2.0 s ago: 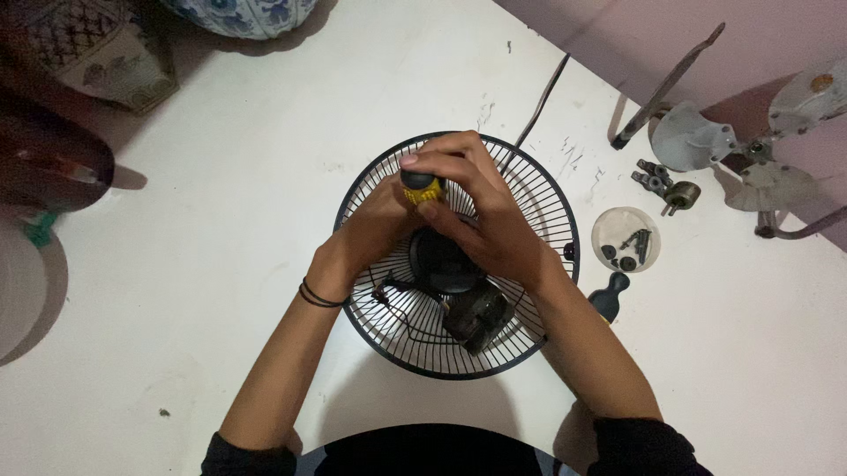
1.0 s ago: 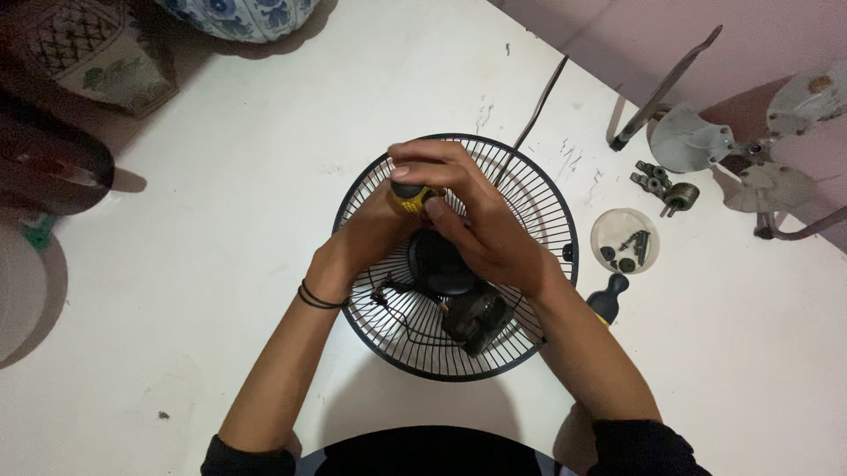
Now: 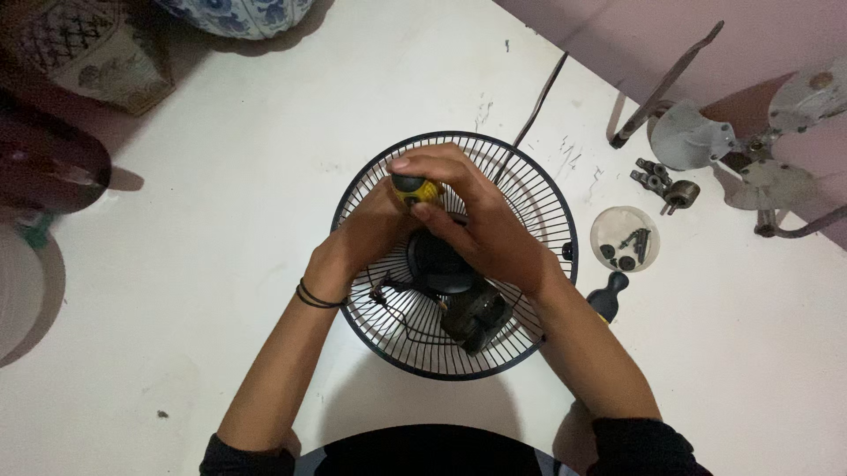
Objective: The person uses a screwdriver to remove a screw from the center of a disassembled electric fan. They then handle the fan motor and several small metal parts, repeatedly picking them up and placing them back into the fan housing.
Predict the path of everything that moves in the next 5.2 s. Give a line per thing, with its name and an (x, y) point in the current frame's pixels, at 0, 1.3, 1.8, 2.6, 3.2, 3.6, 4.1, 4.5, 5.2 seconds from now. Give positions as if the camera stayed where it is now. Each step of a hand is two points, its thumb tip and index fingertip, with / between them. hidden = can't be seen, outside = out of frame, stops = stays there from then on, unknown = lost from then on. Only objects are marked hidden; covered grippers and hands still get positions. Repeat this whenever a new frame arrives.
yellow and black screwdriver: (413, 186) (416, 183) (422, 175) (439, 182) (433, 175) (432, 174) (432, 176) (425, 194) (427, 199)
left hand: (431, 216)/(430, 201) (429, 207)/(437, 188) (429, 209)/(439, 190) (435, 226)/(447, 202) (431, 231)/(446, 200) (432, 228)/(440, 202) (432, 228)/(440, 199) (434, 220)/(433, 205) (432, 224)/(441, 199)
right hand: (411, 210)/(399, 169) (428, 197)/(407, 164) (431, 189)/(411, 155) (437, 197)/(430, 156) (432, 196)/(418, 157) (424, 198)/(412, 149) (427, 195)/(417, 155) (424, 202)/(405, 176) (423, 205)/(406, 180)

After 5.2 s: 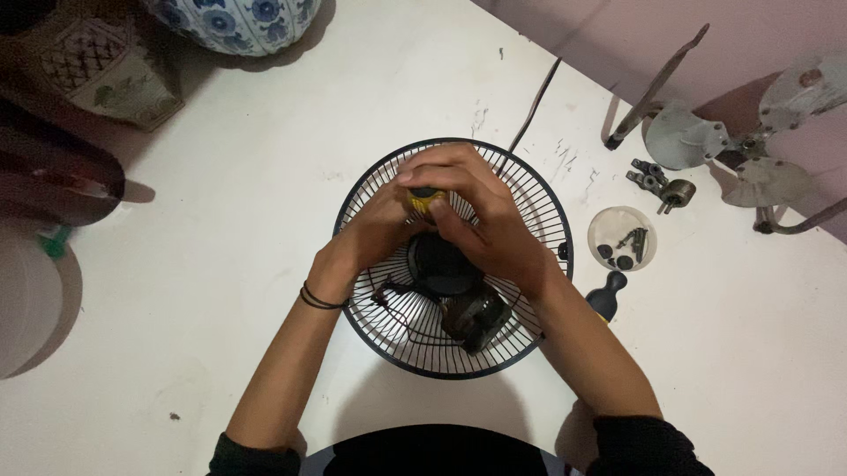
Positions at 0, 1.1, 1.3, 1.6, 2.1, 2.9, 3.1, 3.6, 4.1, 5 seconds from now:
right hand: (423, 206)/(407, 182) (446, 195)/(419, 171) (427, 200)/(411, 169) (419, 209)/(416, 175) (419, 215)/(410, 184) (434, 198)/(409, 175) (423, 200)/(407, 176) (424, 199)/(402, 183) (430, 197)/(410, 172) (420, 206)/(405, 179)

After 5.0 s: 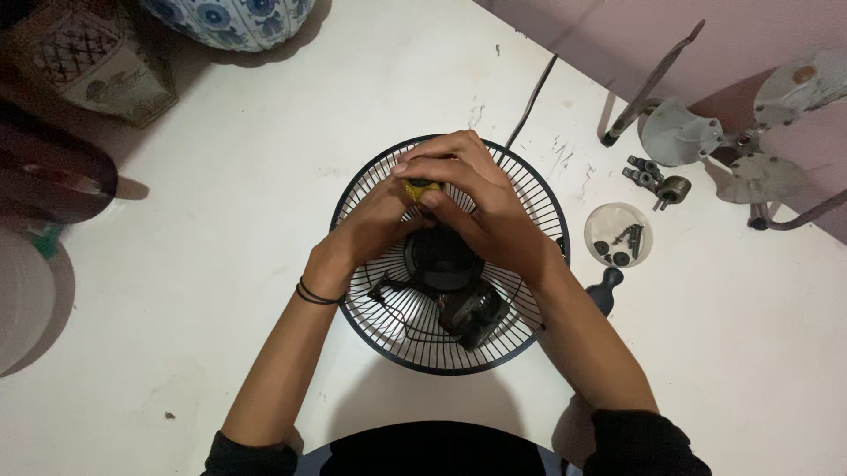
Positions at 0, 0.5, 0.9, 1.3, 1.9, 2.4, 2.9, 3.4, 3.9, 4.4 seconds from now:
right hand: (418, 201)/(404, 173) (426, 193)/(400, 166) (411, 218)/(400, 182) (424, 194)/(398, 174) (413, 214)/(401, 183) (416, 213)/(402, 186) (420, 199)/(399, 177) (410, 212)/(401, 178) (419, 205)/(400, 176) (411, 215)/(404, 177)

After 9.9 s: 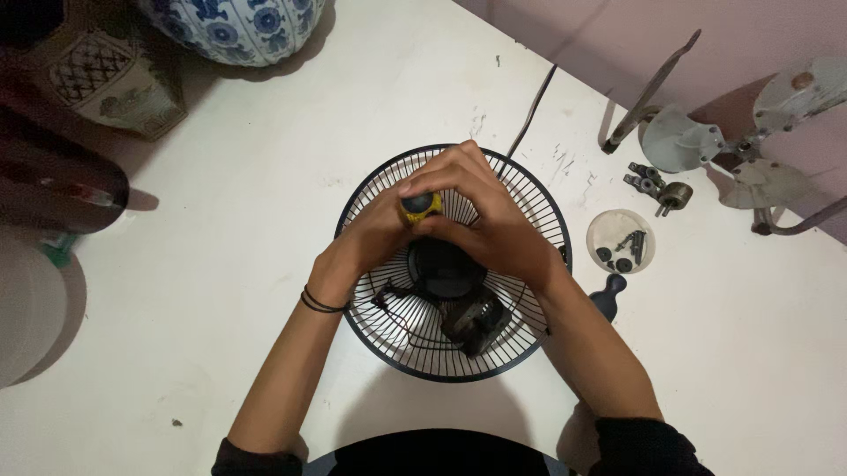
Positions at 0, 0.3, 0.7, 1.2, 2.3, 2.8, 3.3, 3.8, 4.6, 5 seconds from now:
yellow and black screwdriver: (421, 205) (420, 200) (413, 209) (419, 207) (409, 211) (414, 214) (434, 203) (482, 167) (478, 184) (478, 185)
left hand: (430, 228)/(427, 213) (433, 228)/(428, 210) (432, 229)/(427, 214) (436, 232)/(443, 195) (426, 227)/(425, 217) (433, 232)/(432, 198) (433, 234)/(441, 198) (441, 234)/(445, 223) (442, 249)/(441, 233) (444, 245)/(445, 227)
right hand: (417, 236)/(410, 198) (412, 229)/(404, 185) (414, 235)/(393, 196) (419, 241)/(407, 194) (412, 234)/(391, 193) (416, 244)/(400, 205) (415, 237)/(432, 182) (453, 192)/(464, 139) (453, 212)/(460, 161) (454, 216)/(459, 165)

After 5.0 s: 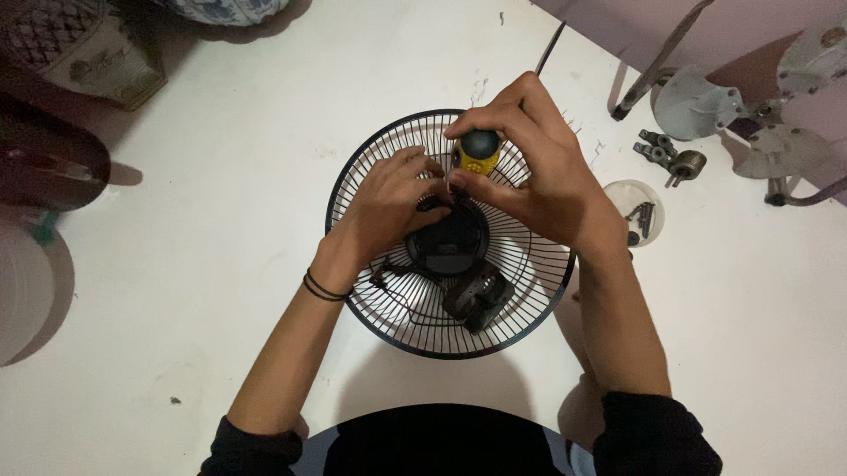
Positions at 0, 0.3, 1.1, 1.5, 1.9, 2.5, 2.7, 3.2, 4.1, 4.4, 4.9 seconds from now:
yellow and black screwdriver: (476, 152) (474, 154) (457, 171) (464, 169) (462, 159) (455, 169) (463, 170) (460, 171) (452, 170) stops
left hand: (441, 218)/(441, 199) (440, 218)/(440, 199) (444, 213)/(445, 189) (440, 212)/(441, 189) (440, 213)/(439, 196) (438, 217)/(445, 189) stops
right hand: (450, 186)/(455, 129) (449, 189)/(452, 134) (461, 200)/(423, 153) (453, 205)/(443, 148) (458, 187)/(433, 129) (456, 197)/(421, 143) (449, 197)/(433, 153) (451, 199)/(430, 154) (451, 200)/(421, 141) (455, 193)/(426, 138) (441, 202)/(417, 144)

